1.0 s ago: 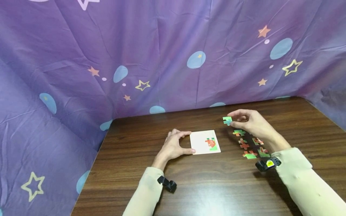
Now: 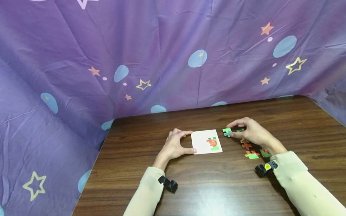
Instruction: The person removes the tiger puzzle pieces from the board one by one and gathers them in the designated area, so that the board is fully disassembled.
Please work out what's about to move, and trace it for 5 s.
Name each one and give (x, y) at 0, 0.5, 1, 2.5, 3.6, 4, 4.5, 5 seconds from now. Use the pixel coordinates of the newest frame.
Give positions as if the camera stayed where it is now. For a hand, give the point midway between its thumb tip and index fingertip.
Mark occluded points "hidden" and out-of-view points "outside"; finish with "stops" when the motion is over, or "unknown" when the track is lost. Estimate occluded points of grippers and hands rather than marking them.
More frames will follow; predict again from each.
right hand: (231, 130) (232, 132) (232, 131) (216, 135) (215, 142) (215, 141) (216, 141) (217, 137)

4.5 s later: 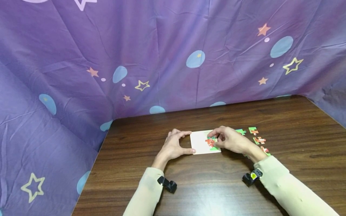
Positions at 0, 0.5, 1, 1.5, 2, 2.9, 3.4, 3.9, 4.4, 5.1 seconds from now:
orange and teal edge puzzle piece: (211, 141) (211, 138) (223, 126) (232, 135) (230, 142) (230, 145) stops
right hand: (215, 141) (215, 137) (226, 126) (234, 135) (233, 141) (233, 143) (233, 142) (236, 129) (224, 127) (216, 139)

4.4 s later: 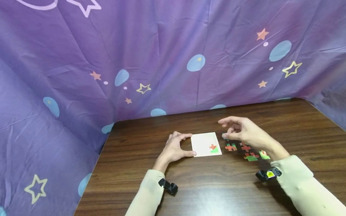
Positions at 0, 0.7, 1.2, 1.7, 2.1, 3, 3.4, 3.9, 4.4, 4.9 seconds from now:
orange and green corner puzzle piece: (214, 149) (214, 149) (214, 149) (214, 149) (214, 148) (214, 148) (214, 146) (221, 137) (236, 143) (236, 157)
right hand: (224, 129) (217, 141) (215, 146) (216, 149) (217, 149) (216, 149) (217, 147) (223, 138) (238, 144) (239, 156)

